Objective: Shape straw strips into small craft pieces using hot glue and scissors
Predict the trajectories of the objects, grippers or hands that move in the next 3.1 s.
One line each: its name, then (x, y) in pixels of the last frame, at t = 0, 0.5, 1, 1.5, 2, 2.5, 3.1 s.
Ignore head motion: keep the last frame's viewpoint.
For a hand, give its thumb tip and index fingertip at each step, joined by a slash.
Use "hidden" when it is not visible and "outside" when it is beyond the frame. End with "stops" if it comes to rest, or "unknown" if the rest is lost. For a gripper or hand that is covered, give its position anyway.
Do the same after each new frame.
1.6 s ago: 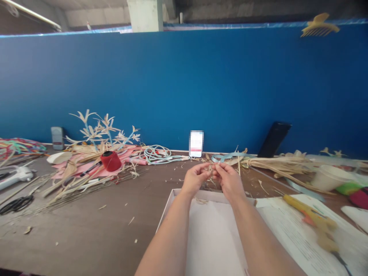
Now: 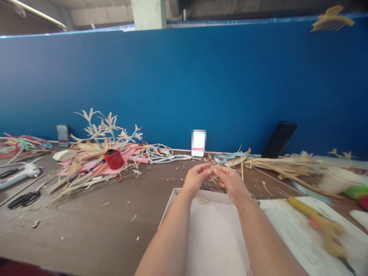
left hand: (213, 170)/(212, 164) (212, 171)/(211, 164) (212, 171)/(210, 165) (210, 170)/(210, 164) (212, 171)/(212, 168) (215, 172)/(214, 167) (215, 172)/(215, 171)
right hand: (214, 168)/(211, 169) (214, 169)/(211, 166) (212, 169)/(209, 167) (217, 167)/(220, 164) stops

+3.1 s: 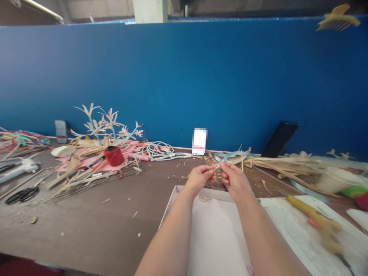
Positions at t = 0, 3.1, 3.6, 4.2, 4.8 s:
small straw craft piece: (217, 167) (214, 166) (214, 165) (200, 158) (199, 157)
yellow hot glue gun: (319, 220) hidden hidden (238, 140) (230, 158)
left hand: (217, 170)/(217, 169) (213, 169)/(214, 168) (213, 167)/(213, 167) (201, 161)/(200, 159) (201, 160)/(199, 159)

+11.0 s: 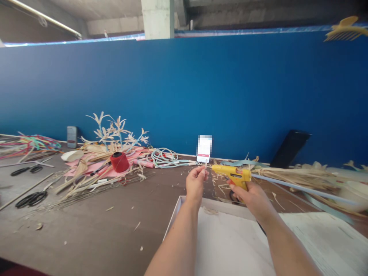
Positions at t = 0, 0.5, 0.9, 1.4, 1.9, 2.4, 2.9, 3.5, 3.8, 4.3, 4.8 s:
yellow hot glue gun: (236, 174) (236, 174) (237, 174) (237, 174) (237, 174) (237, 173) (237, 173) (237, 173) (237, 174) (241, 171) (279, 178)
right hand: (231, 183)/(228, 183) (230, 182)/(228, 183) (231, 183)/(229, 184) (230, 182)/(230, 185) (230, 182)/(231, 186) (231, 182)/(231, 186) (231, 182)/(231, 185) (231, 181)/(231, 183) (231, 182)/(231, 183) (233, 180)/(232, 179) (265, 188)/(268, 185)

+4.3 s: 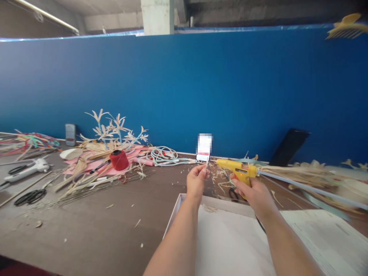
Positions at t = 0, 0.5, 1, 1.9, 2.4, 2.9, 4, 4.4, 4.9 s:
small straw craft piece: (207, 163) (208, 164) (208, 166) (210, 165) (211, 166) (211, 166) (214, 167) (216, 170) (217, 171)
yellow hot glue gun: (241, 169) (278, 176) (280, 198) hidden hidden (264, 188) (268, 187) stops
left hand: (207, 168)/(207, 166) (208, 169)/(207, 167) (208, 168)/(208, 167) (210, 170)/(210, 168) (211, 170)/(210, 168) (210, 171)/(211, 168) (213, 172)/(214, 170) (215, 173)/(216, 172) (216, 173)/(217, 173)
right hand: (233, 178)/(232, 177) (264, 186)/(268, 184) (277, 207)/(280, 209) unknown

